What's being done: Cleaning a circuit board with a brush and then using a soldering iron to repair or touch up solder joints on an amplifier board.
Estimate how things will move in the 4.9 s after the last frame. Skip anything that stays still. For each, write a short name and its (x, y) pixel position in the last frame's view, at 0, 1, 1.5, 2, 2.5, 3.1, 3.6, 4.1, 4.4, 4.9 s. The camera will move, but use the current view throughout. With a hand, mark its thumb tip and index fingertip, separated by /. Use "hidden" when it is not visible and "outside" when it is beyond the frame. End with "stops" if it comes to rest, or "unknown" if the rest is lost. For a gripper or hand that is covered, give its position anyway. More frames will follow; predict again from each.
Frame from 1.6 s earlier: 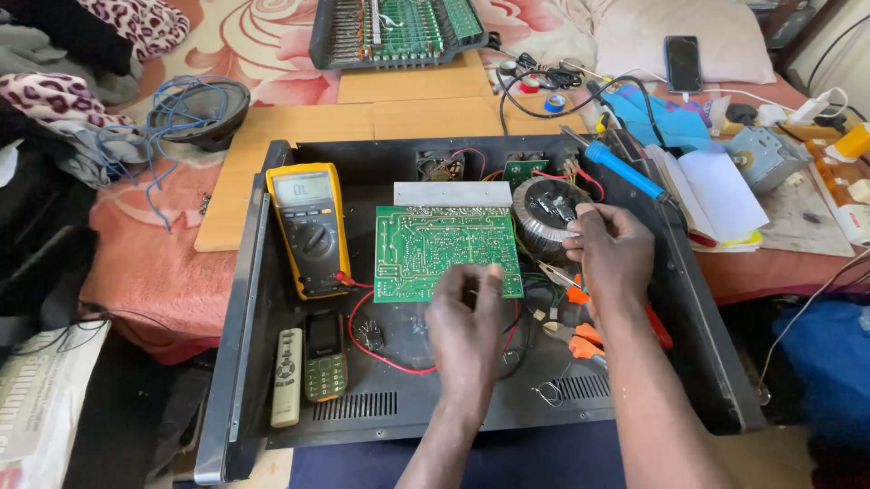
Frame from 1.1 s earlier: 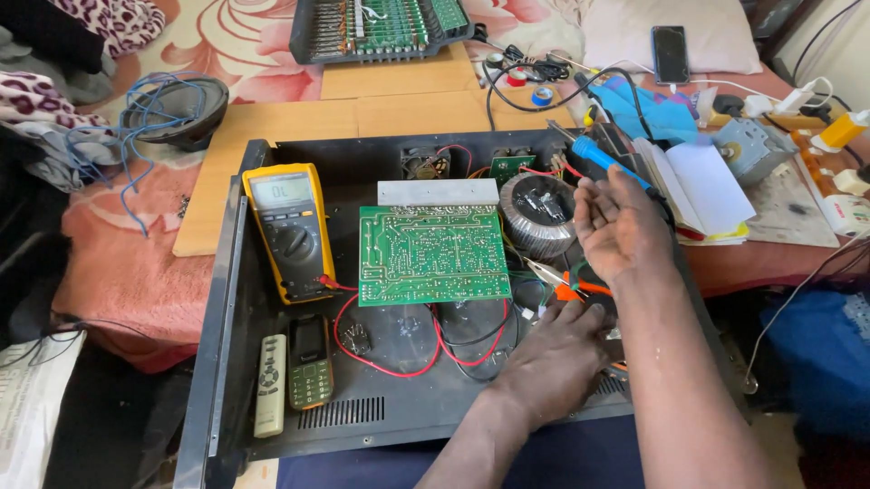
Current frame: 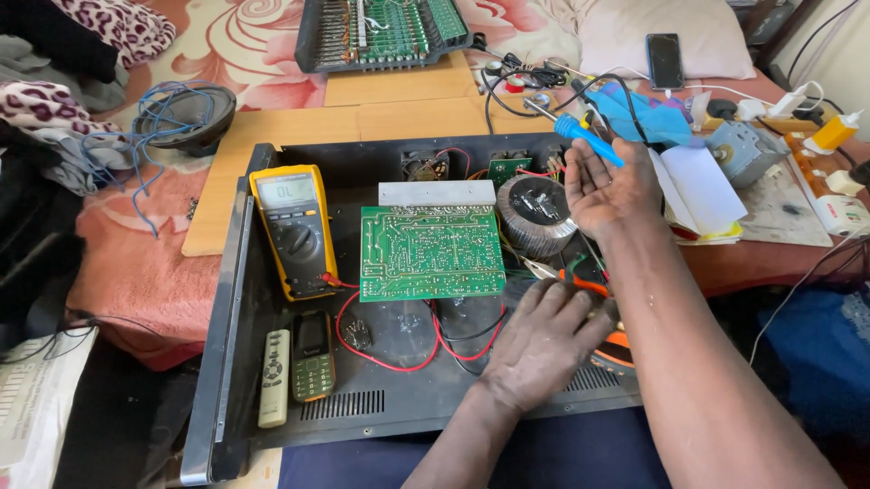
blue soldering iron: (582, 136) (562, 221) (550, 214) (550, 249) (528, 262) (526, 256) (524, 256) (515, 257) (513, 256) (531, 254)
wooden brush with green-tipped handle: hidden (332, 241) (365, 272) (372, 285) (373, 290) (372, 288) (365, 288) stops
left hand: (598, 326)/(608, 309) (338, 226)/(336, 207) (380, 252)/(367, 239) (389, 270)/(372, 253) (386, 275)/(373, 257) (381, 279)/(366, 259) stops
right hand: (615, 137)/(587, 145) (577, 214)/(567, 212) (556, 211)/(552, 206) (575, 242)/(557, 241) (535, 256)/(527, 251) (530, 255)/(521, 245) (530, 254)/(523, 247) (522, 253)/(514, 248) (519, 254)/(513, 248) (543, 239)/(536, 239)

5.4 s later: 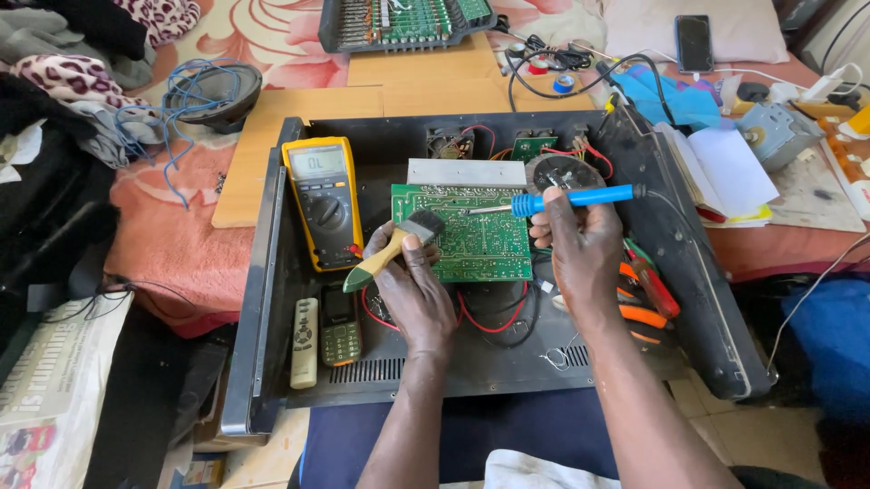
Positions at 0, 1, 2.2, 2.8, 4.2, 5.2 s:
blue soldering iron: (552, 202) (546, 207) (553, 208) (586, 201) (548, 212) (550, 217)
wooden brush with green-tipped handle: (394, 249) (394, 247) (425, 224) (400, 235) (405, 248) (414, 235)
left hand: (404, 238)/(393, 227) (405, 239)/(388, 224) (442, 212)/(419, 205) (413, 218)/(408, 218) (425, 237)/(408, 233) (432, 222)/(413, 217)
right hand: (553, 195)/(547, 200) (548, 196)/(543, 201) (555, 198)/(551, 201) (595, 191)/(593, 194) (552, 202)/(548, 204) (559, 206)/(554, 201)

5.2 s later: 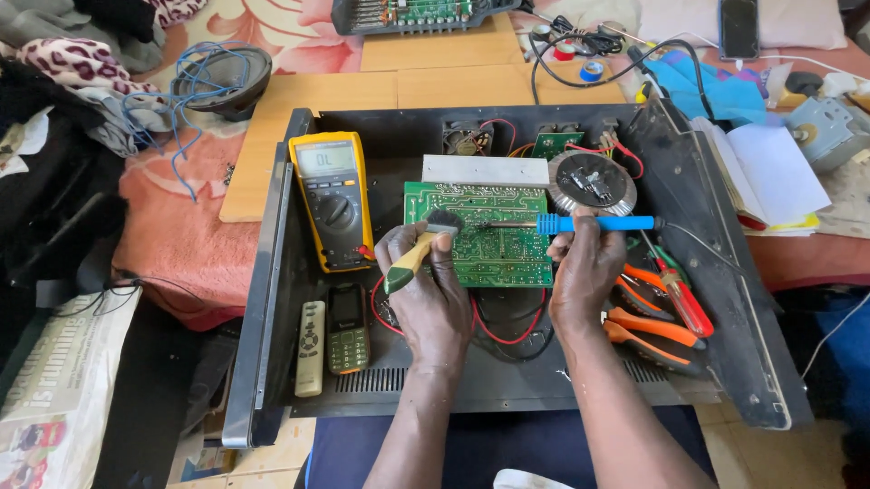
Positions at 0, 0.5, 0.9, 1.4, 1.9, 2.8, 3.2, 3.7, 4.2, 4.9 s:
blue soldering iron: (570, 224) (592, 223) (605, 213) (577, 218) (574, 215) (570, 233) (576, 229) (576, 234) stops
wooden brush with green-tipped handle: (423, 247) (475, 237) (480, 241) (426, 252) (420, 250) (393, 267) (403, 268) (421, 275) (430, 271) (427, 268)
left hand: (443, 234)/(423, 227) (486, 230)/(470, 230) (498, 231)/(495, 230) (436, 243)/(445, 237) (428, 241)/(438, 232) (395, 253)/(409, 243) (410, 258)/(409, 246) (431, 270)/(416, 248) (447, 267)/(425, 245) (443, 262)/(421, 242)
right hand: (581, 213)/(575, 207) (608, 214)/(602, 209) (624, 204)/(616, 204) (588, 205)/(581, 206) (585, 203)/(578, 204) (588, 225)/(584, 224) (593, 216)/(582, 216) (592, 223)/(580, 225) (586, 228)/(578, 225) (585, 228)/(578, 226)

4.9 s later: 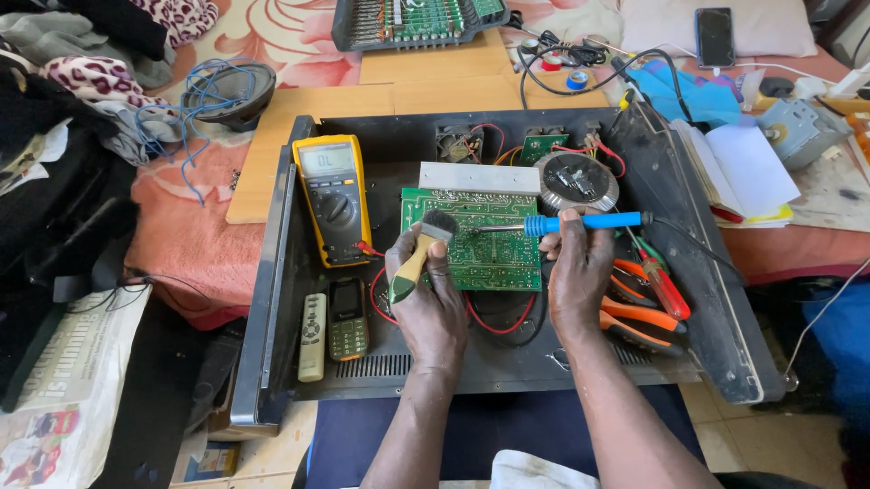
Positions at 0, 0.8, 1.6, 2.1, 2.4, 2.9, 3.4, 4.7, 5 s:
blue soldering iron: (557, 224) (554, 222) (557, 220) (595, 212) (600, 214) (570, 219) (562, 219) (591, 214) (593, 216)
wooden brush with green-tipped handle: (423, 253) (408, 244) (410, 242) (462, 237) (440, 242) (400, 249) (397, 250) (422, 250) (498, 273)
left hand: (437, 246)/(417, 229) (424, 234)/(409, 224) (427, 232)/(414, 226) (485, 230)/(475, 227) (464, 226)/(452, 227) (412, 238)/(409, 239) (410, 238)/(403, 241) (432, 240)/(433, 234) (509, 289)/(503, 271)
right hand: (570, 215)/(563, 215) (563, 211)/(555, 209) (567, 212)/(559, 210) (609, 205)/(601, 203) (612, 205)/(604, 205) (579, 208)/(573, 209) (568, 209)/(562, 210) (602, 205)/(596, 204) (607, 205)/(599, 205)

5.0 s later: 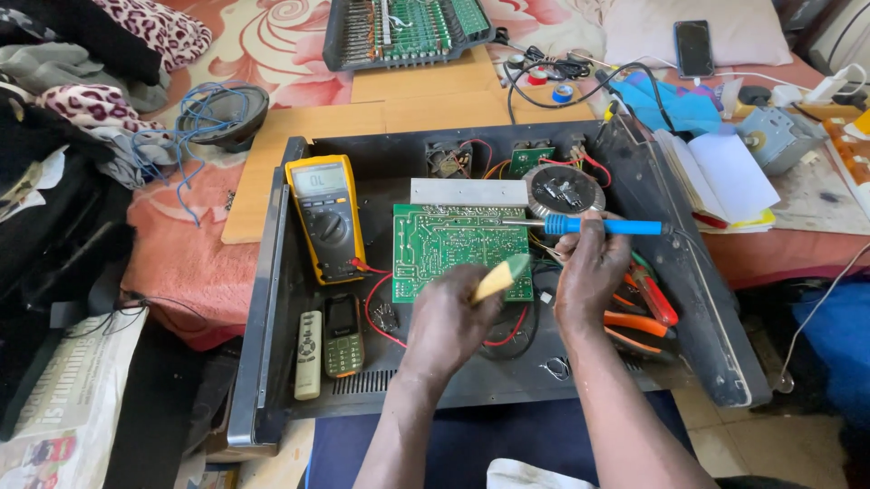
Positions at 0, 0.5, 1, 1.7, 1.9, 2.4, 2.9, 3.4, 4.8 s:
blue soldering iron: (579, 225) (584, 224) (579, 226) (560, 232) (561, 232) (560, 232) (551, 230) stops
wooden brush with green-tipped handle: (489, 284) (546, 331) (516, 304) (430, 269) (432, 268) (430, 268) (433, 246) (437, 243) (436, 264)
left hand: (500, 299)/(494, 282) (554, 363)/(543, 347) (524, 320)/(521, 307) (452, 272)/(415, 244) (442, 268)/(439, 262) (440, 269)/(437, 272) (440, 256)/(434, 249) (442, 254)/(438, 249) (442, 277)/(436, 268)
right hand: (592, 215)/(584, 215) (593, 213)/(587, 213) (589, 217)/(581, 215) (570, 221)/(564, 219) (569, 221)/(564, 219) (568, 221)/(562, 221) (559, 220)/(554, 219) stops

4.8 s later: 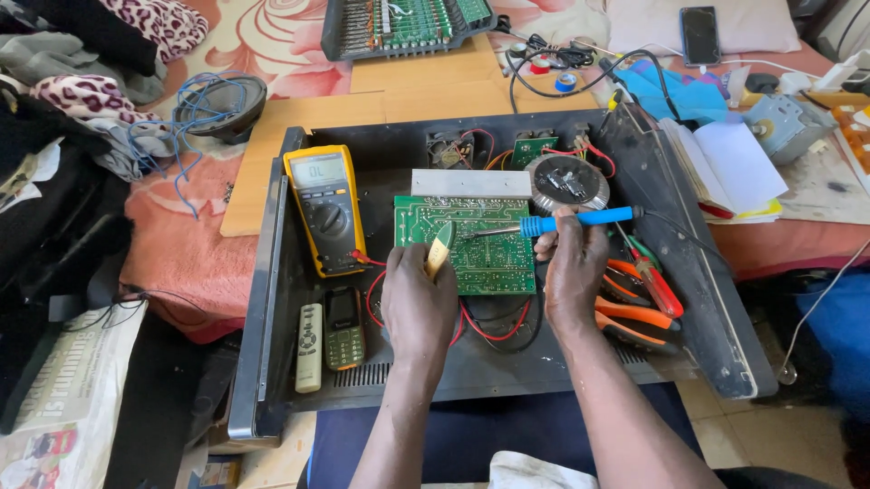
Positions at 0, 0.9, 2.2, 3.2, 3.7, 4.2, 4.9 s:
blue soldering iron: (553, 223) (549, 222) (551, 222) (549, 221) (550, 223) (586, 213) (573, 218)
wooden brush with green-tipped handle: (436, 257) (391, 253) (379, 265) (369, 250) (426, 234) (438, 235) (407, 246)
left hand: (442, 270)/(436, 262) (406, 246)/(415, 252) (387, 281)/(385, 278) (377, 240)/(375, 242) (438, 226)/(430, 224) (454, 223)/(448, 226) (420, 234)/(416, 236)
right hand: (564, 211)/(556, 212) (560, 211)/(550, 214) (561, 209)/(553, 210) (559, 210)/(551, 210) (559, 210)/(552, 212) (599, 204)/(591, 205) (585, 206)/(580, 207)

